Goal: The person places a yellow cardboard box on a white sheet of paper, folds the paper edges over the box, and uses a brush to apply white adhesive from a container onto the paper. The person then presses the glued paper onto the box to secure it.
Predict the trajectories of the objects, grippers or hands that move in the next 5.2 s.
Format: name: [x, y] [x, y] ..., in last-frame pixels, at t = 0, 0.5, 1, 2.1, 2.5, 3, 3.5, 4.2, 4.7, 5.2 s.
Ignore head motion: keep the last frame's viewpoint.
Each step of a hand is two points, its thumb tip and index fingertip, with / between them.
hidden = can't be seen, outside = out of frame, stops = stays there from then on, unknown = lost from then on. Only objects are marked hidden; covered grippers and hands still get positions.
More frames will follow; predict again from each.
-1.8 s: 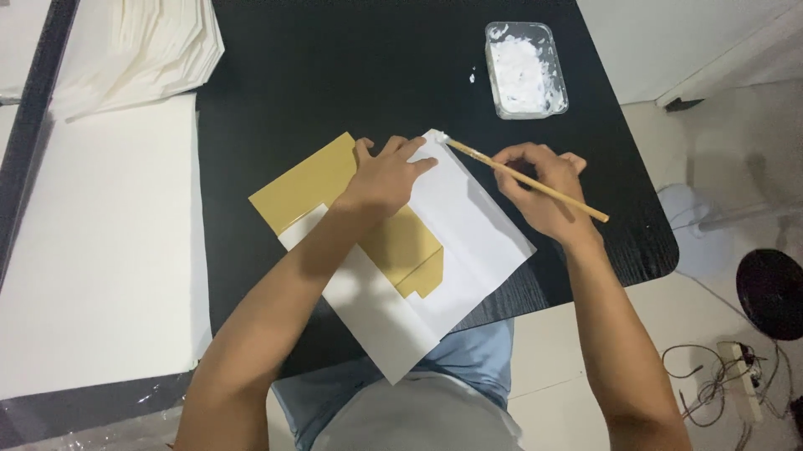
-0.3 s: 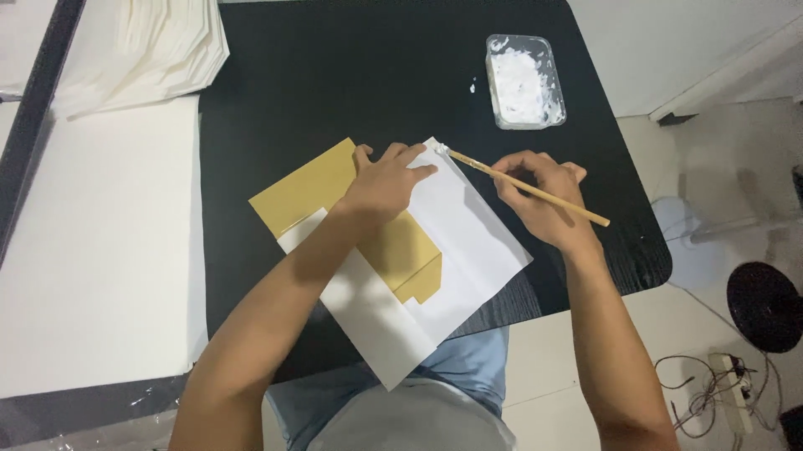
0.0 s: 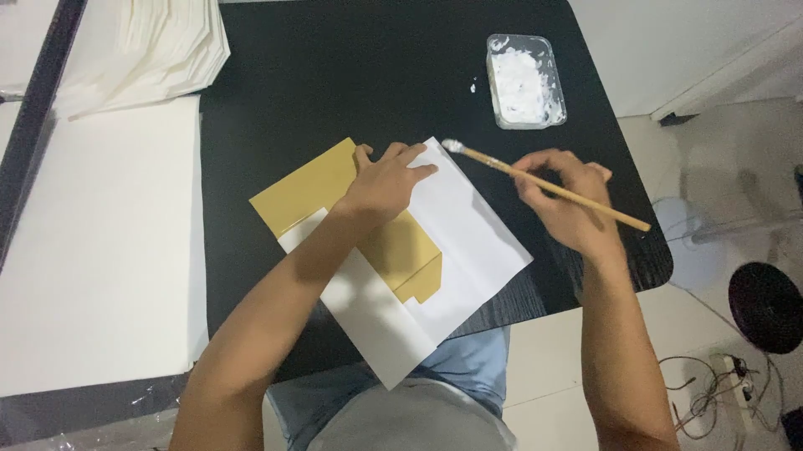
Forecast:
wooden glue brush: [547, 187] [535, 188] [546, 182] [547, 196] [564, 182] [533, 178] [563, 207] [540, 185] [587, 228] [551, 180]
right hand: [516, 177]/[514, 170] [503, 184]/[505, 176] [512, 174]/[512, 166] [513, 191]/[515, 184] [533, 166]/[522, 161] [505, 165]/[495, 160] [527, 193]/[519, 188] [504, 173]/[497, 169] [547, 215]/[537, 208] [520, 163]/[509, 160]

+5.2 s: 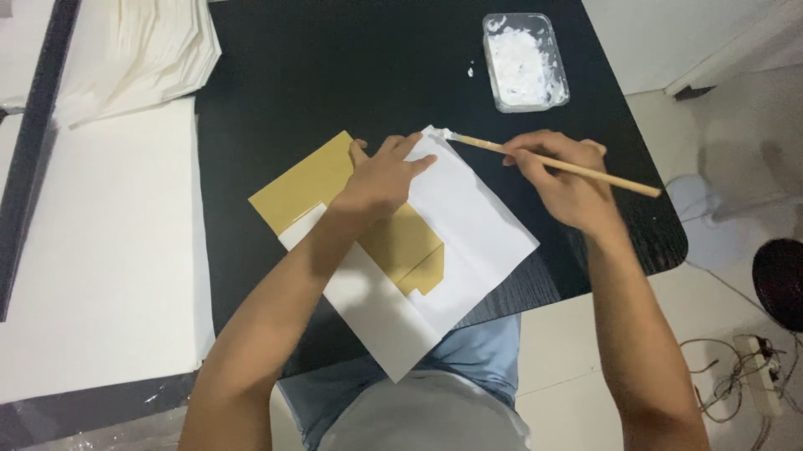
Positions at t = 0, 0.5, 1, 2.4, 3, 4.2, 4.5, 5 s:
wooden glue brush: [550, 162] [541, 170] [596, 208] [552, 231] [576, 265] [583, 263] [621, 287] [582, 267]
right hand: [516, 146]/[505, 143] [506, 154]/[495, 155] [559, 197]/[547, 199] [540, 225]/[533, 218] [565, 259]/[561, 250] [571, 253]/[562, 243] [607, 274]/[595, 267] [567, 261]/[567, 250]

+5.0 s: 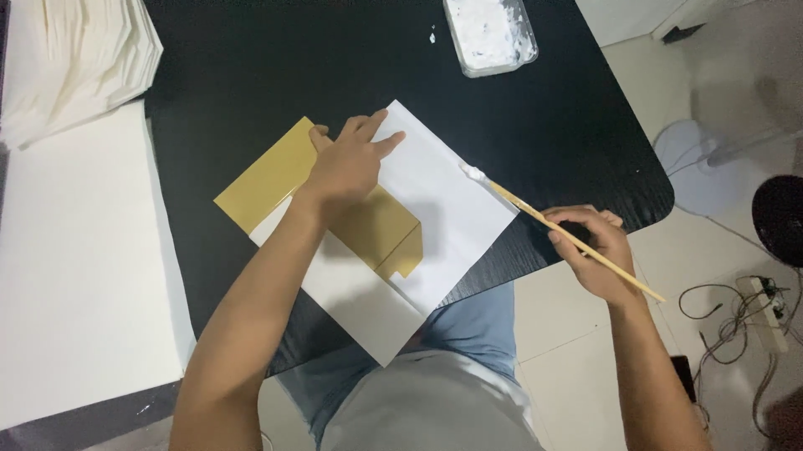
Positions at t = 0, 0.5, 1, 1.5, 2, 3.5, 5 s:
wooden glue brush: [562, 232] [573, 252] [624, 235] [556, 210] [586, 237] [661, 251] [599, 154]
left hand: [368, 159]/[400, 137] [363, 158]/[397, 139] [350, 159]/[400, 138] [370, 159]/[396, 141] [367, 159]/[397, 139] [351, 161]/[398, 138] [355, 159]/[398, 139]
right hand: [546, 227]/[544, 216] [560, 253]/[557, 242] [617, 236]/[607, 225] [541, 200]/[527, 193] [573, 229]/[559, 220] [625, 237]/[607, 235] [548, 163]/[540, 159]

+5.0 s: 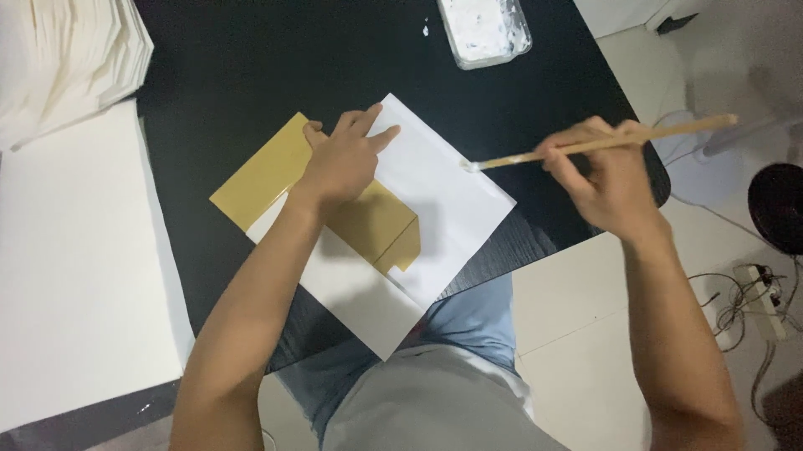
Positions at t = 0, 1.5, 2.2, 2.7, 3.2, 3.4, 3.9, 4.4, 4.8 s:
wooden glue brush: [596, 144] [653, 174] [637, 171] [608, 195] [649, 184] [573, 156] [475, 139] [470, 138] [515, 159]
left hand: [352, 154]/[395, 133] [351, 156]/[395, 134] [355, 156]/[395, 134] [352, 156]/[395, 135] [350, 156]/[396, 134] [360, 157]/[394, 135] [372, 156]/[393, 137] stops
right hand: [546, 154]/[538, 150] [604, 175]/[596, 177] [587, 167]/[581, 164] [557, 196]/[549, 191] [599, 181]/[594, 175] [529, 152]/[522, 149] [450, 133]/[436, 127] [447, 131]/[436, 130] [479, 156]/[473, 158]

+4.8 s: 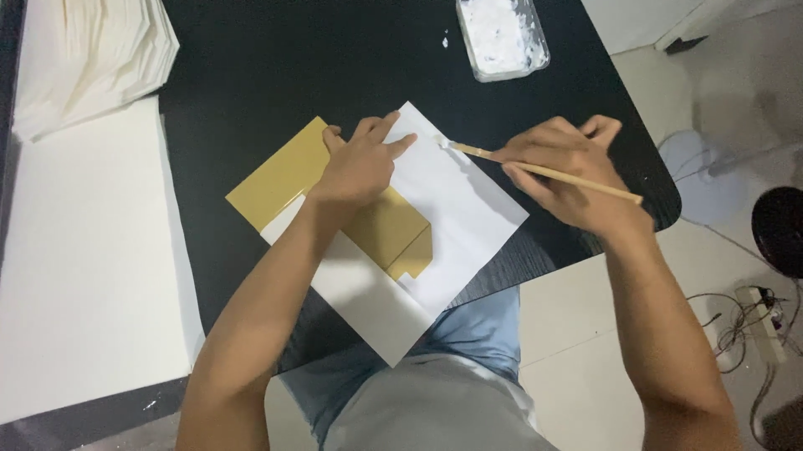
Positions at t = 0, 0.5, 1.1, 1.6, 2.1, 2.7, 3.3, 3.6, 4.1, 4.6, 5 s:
wooden glue brush: [540, 170] [632, 226] [685, 134] [537, 103] [527, 97] stops
white paper sheet: [440, 238] [441, 237] [444, 237] [441, 240] [440, 240] [428, 286] [430, 283] [430, 266] [434, 241] [445, 220] [407, 236]
flat yellow cardboard box: [321, 179] [321, 176] [366, 209] [343, 198] [340, 199] [344, 238] [345, 239] [339, 228] [343, 217] [344, 201] [351, 172]
left hand: [386, 161]/[409, 143] [369, 160]/[412, 141] [390, 139]/[415, 130] [317, 247]/[348, 234] [328, 247]/[364, 226] [334, 268]/[342, 269] [297, 299]/[330, 296] [297, 299]/[337, 282] [311, 295]/[343, 280] [333, 278]/[353, 274] [357, 263]/[384, 231]
right hand: [500, 166]/[494, 168] [588, 226]/[572, 219] [632, 120]/[630, 115] [527, 90]/[516, 80] [621, 176]/[636, 145] [537, 331]/[503, 300] [503, 212]/[488, 219] [485, 202]/[477, 202] [477, 180]/[475, 180] [466, 143]/[470, 145] [429, 160]/[428, 157]

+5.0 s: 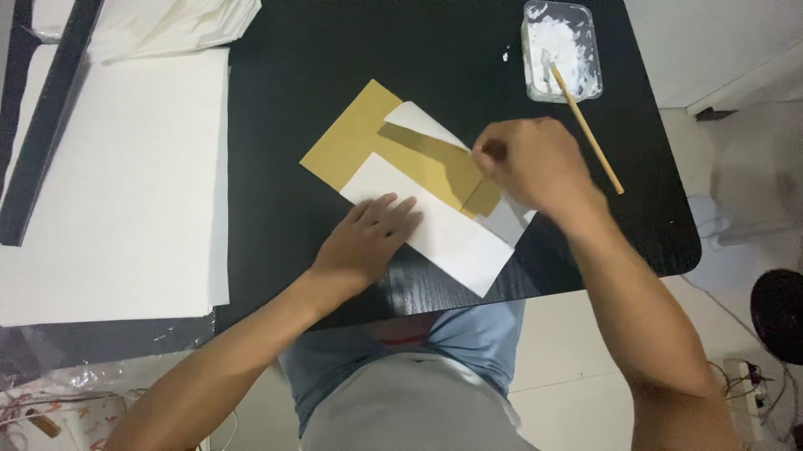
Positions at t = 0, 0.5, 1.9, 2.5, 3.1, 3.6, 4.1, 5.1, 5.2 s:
white paper sheet: [442, 228] [444, 185] [442, 184] [445, 191] [439, 193] [403, 204] stops
flat yellow cardboard box: [401, 157] [363, 132] [360, 131] [359, 130] [355, 128] [366, 105] [365, 106] stops
left hand: [384, 246]/[417, 221] [396, 239]/[429, 209] [393, 239]/[432, 204] [395, 229]/[435, 201] [381, 230]/[415, 209] [333, 197]/[370, 200] [333, 200]/[370, 202] [378, 264]/[400, 235] [372, 232]/[386, 207]
right hand: [482, 158]/[480, 156] [458, 188]/[456, 183] [436, 197]/[432, 183] [415, 163]/[380, 154] [435, 145]/[397, 142] [417, 190]/[396, 178] [392, 191]/[375, 166] [383, 146]/[358, 125] [384, 143]/[361, 118]

